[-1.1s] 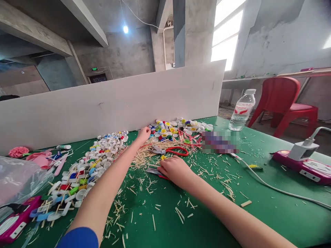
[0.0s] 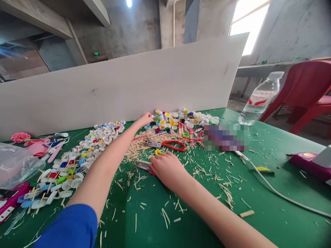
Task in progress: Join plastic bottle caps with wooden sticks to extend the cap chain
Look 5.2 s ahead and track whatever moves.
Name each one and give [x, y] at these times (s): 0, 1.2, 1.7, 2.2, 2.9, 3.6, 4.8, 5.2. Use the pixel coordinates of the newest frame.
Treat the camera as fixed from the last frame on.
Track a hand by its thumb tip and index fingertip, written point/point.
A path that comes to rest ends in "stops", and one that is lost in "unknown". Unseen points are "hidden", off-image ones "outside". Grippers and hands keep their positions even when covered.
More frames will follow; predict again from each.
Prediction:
white plastic bottle cap: hidden [128, 179] [128, 180] [128, 180] [121, 184] [106, 204] stops
scissors with red and yellow handles: [162, 145] [162, 145] [158, 149] [159, 148] [154, 149] [149, 153] stops
left hand: [154, 119]/[153, 120] [128, 185]/[128, 177] [110, 152]/[114, 154] [113, 155]/[116, 156] [126, 185]/[125, 180] [128, 183]/[131, 171] [130, 180]/[132, 182] [129, 180]/[131, 181]
right hand: [151, 164]/[155, 167] [142, 165]/[145, 166] [153, 153]/[156, 155] [153, 167]/[155, 164] [150, 157]/[152, 157] [137, 173]/[139, 171] [123, 167]/[129, 179] [121, 169]/[129, 181]

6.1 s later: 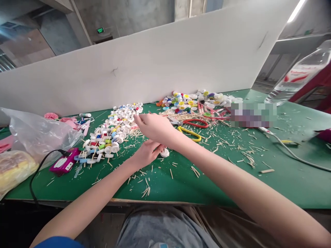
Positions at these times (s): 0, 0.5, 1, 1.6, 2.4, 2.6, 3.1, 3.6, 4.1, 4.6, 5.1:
white plastic bottle cap: [164, 153] [164, 153] [164, 153] [164, 153] [164, 153] [164, 153] [164, 153] [164, 153] [164, 153] [161, 145] [157, 137]
left hand: [163, 146]/[164, 150] [161, 147]/[163, 148] [161, 143]/[160, 148] [161, 145]/[162, 150] [161, 146]/[162, 151] [160, 146]/[161, 151] [161, 148]/[163, 152] [160, 149]/[161, 153] [165, 152]/[165, 153] [164, 147]/[164, 147] [161, 140]/[162, 134]
right hand: [135, 117]/[143, 130] [132, 126]/[140, 136] [138, 118]/[145, 131] [137, 124]/[145, 135] [134, 117]/[142, 136] [133, 126]/[139, 135] [143, 137]/[142, 139] [142, 140]/[139, 142] [148, 137]/[148, 141] [166, 142]/[170, 148] [166, 140]/[169, 143]

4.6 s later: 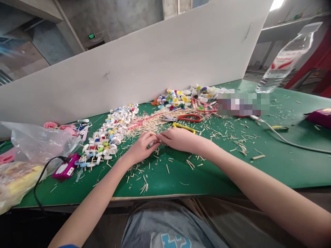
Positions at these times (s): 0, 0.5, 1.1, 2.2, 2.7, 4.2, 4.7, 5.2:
white plastic bottle cap: [155, 144] [151, 134] [148, 140] [148, 134] stops
thin wooden stick: hidden hidden hidden hidden [164, 114] [155, 128] [152, 131] [152, 132]
left hand: [159, 143]/[159, 143] [155, 138]/[156, 132] [150, 135]/[154, 138] [150, 138]/[149, 132] [152, 136]/[148, 130] [152, 135]/[147, 131] [151, 135]/[149, 128] [151, 135]/[150, 130]
right hand: [160, 138]/[165, 144] [159, 136]/[163, 139] [159, 135]/[159, 136] [159, 137]/[161, 136] [163, 117]/[161, 118] [156, 121]/[161, 119] [156, 132]/[155, 136] [157, 133]/[157, 138]

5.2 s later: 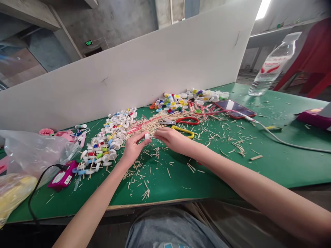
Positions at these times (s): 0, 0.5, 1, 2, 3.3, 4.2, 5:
white plastic bottle cap: [147, 136] [147, 137] [147, 137] [151, 139] [152, 139] [144, 133] [139, 130]
scissors with red and yellow handles: [176, 124] [176, 124] [176, 124] [176, 124] [176, 124] [177, 125] [183, 100]
thin wooden stick: [152, 136] [153, 137] [152, 136] [155, 139] [155, 139] [149, 131] [143, 126]
left hand: [151, 140]/[150, 135] [151, 140]/[151, 135] [151, 141]/[149, 132] [154, 143]/[153, 135] [154, 143]/[154, 134] [147, 136]/[145, 130] [140, 130]/[141, 126]
right hand: [157, 137]/[156, 142] [158, 138]/[156, 142] [156, 136]/[156, 140] [158, 139]/[157, 143] [157, 140]/[155, 143] [179, 130]/[185, 124] [183, 100]/[181, 108]

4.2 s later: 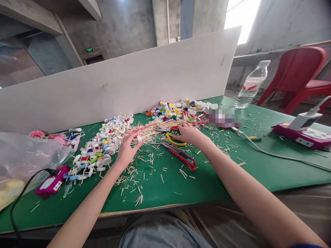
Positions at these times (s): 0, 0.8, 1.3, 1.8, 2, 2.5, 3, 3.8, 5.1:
white plastic bottle cap: [139, 138] [135, 135] [135, 136] [133, 135] [133, 135] [136, 135] [138, 136] [137, 133] [140, 131]
scissors with red and yellow handles: [171, 132] [177, 109] [181, 116] [174, 121] [171, 124] [161, 141] [159, 142] [158, 142] [160, 138]
thin wooden stick: [144, 136] [139, 132] [139, 130] [136, 130] [137, 128] [138, 126] [142, 129] [142, 127] [146, 123]
left hand: [142, 142]/[141, 135] [136, 135]/[137, 132] [137, 136]/[138, 134] [135, 135]/[136, 135] [133, 133]/[134, 133] [138, 134]/[136, 135] [140, 135]/[138, 136] [137, 135]/[137, 132] [144, 132]/[143, 131]
right hand: [173, 137]/[178, 131] [176, 109]/[175, 117] [176, 121]/[185, 118] unknown

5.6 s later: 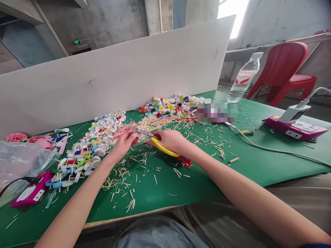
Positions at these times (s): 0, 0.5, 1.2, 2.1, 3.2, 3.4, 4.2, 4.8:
scissors with red and yellow handles: [154, 138] [156, 136] [150, 145] [155, 137] [155, 138] [152, 141] [149, 143] [171, 126]
left hand: [137, 132]/[137, 137] [129, 128]/[135, 130] [134, 132]/[132, 142] [137, 132]/[134, 137] [127, 128]/[131, 126] [134, 130]/[134, 137] [129, 128]/[131, 139] [110, 124]/[113, 128]
right hand: [145, 142]/[160, 144] [148, 138]/[162, 138] [146, 149]/[157, 144] [146, 143]/[159, 143] [149, 141]/[160, 137] [149, 145]/[159, 140] [145, 146]/[158, 144] [174, 127]/[176, 124]

